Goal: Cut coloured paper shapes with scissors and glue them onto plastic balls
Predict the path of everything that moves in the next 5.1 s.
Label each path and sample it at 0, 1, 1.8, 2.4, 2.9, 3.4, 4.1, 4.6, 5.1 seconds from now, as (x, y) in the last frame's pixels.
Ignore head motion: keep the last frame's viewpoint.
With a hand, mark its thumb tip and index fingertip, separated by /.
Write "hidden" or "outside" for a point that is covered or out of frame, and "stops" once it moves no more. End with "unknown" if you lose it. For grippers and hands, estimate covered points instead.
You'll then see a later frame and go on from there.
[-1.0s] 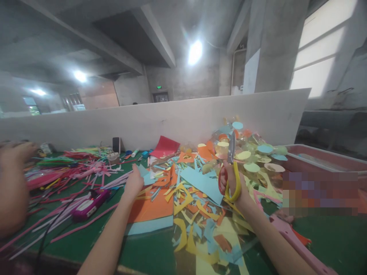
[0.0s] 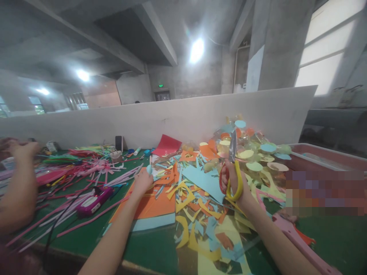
yellow and red handled scissors: (233, 167) (226, 169) (223, 177) (216, 172) (221, 170) (231, 165) (226, 166) (227, 166) (230, 165)
light blue paper sheet: (204, 182) (202, 184) (202, 181) (199, 189) (203, 181) (212, 178) (213, 172) (213, 164) (215, 168)
left hand: (153, 174)/(150, 171) (195, 188)/(205, 186) (198, 188)/(205, 188) (188, 180)/(203, 180) (195, 188)/(206, 186) (201, 190)/(210, 181) (197, 189)/(207, 191) (201, 178)/(199, 170) (201, 173)/(209, 173)
right hand: (224, 160)/(223, 174) (217, 165)/(220, 178) (216, 171)/(217, 176) (210, 173)/(214, 179) (209, 170)/(213, 178) (217, 165)/(219, 171) (215, 165)/(222, 169) (217, 162)/(221, 167) (218, 164)/(224, 168)

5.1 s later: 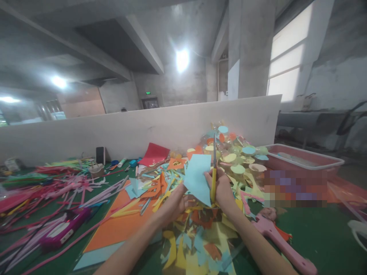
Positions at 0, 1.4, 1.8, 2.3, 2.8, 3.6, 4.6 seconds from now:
yellow and red handled scissors: (214, 172) (204, 175) (200, 179) (201, 178) (202, 176) (201, 177) (196, 187)
light blue paper sheet: (198, 177) (185, 180) (182, 186) (184, 178) (185, 182) (185, 178) (160, 156)
left hand: (187, 182)/(196, 182) (180, 180)/(181, 184) (178, 179)/(179, 185) (192, 189)/(192, 187) (191, 188)/(191, 190) (192, 189)/(191, 186) (167, 171)/(169, 178)
right hand: (203, 172)/(210, 175) (192, 179)/(197, 177) (187, 185)/(196, 186) (191, 183)/(199, 181) (191, 182)/(200, 181) (191, 182)/(196, 179) (187, 192)/(195, 197)

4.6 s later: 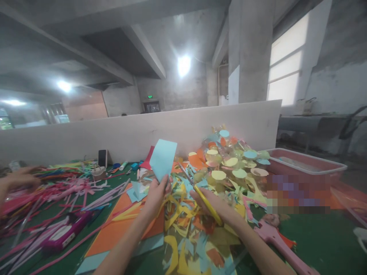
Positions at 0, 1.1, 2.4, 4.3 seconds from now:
light blue paper sheet: (163, 160) (181, 165) (185, 166) (186, 174)
left hand: (170, 174)/(171, 181) (177, 183)/(176, 191) (181, 187)/(175, 192) (183, 190)/(178, 199)
right hand: (189, 195)/(197, 201) (188, 200)/(197, 206) (190, 201)/(205, 207) (186, 200)/(199, 210)

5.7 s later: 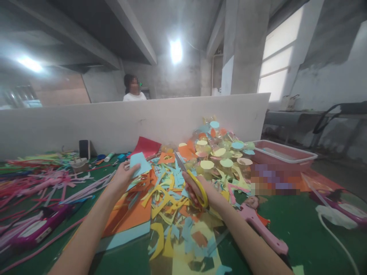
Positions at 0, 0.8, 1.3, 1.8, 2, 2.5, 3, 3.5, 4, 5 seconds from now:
yellow and red handled scissors: (190, 180) (191, 179) (190, 179) (190, 180) (190, 178) (192, 179) (197, 169) (204, 167) (200, 168) (186, 175)
light blue paper sheet: hidden hidden hidden hidden hidden hidden (190, 190) (191, 184) (182, 170) (177, 176)
small light blue paper piece: (139, 163) (130, 176) (125, 182) stops
right hand: (180, 174)/(188, 190) (182, 175)/(184, 189) (180, 176)/(185, 190) (179, 175)/(184, 191) (181, 175)/(185, 191) (180, 177)/(185, 191) (187, 166)/(192, 179) (194, 159)/(197, 170) (187, 171)/(194, 172) (185, 185)/(184, 173)

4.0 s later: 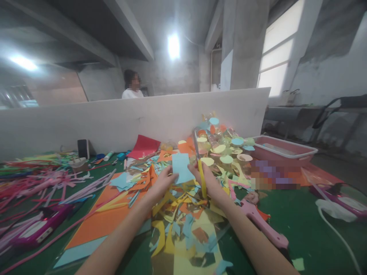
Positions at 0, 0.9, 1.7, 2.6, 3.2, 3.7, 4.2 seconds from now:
yellow and red handled scissors: (200, 165) (185, 173) (192, 168) (193, 168) (193, 168) (194, 167) (190, 170)
light blue paper sheet: (182, 168) (176, 173) (178, 170) (179, 169) (178, 168) (177, 167) (175, 167)
right hand: (186, 169)/(194, 169) (185, 183)/(184, 171) (184, 173)/(185, 164) (186, 172)/(188, 165) (186, 173)/(187, 166) (185, 172)/(189, 168) (181, 175)/(184, 170)

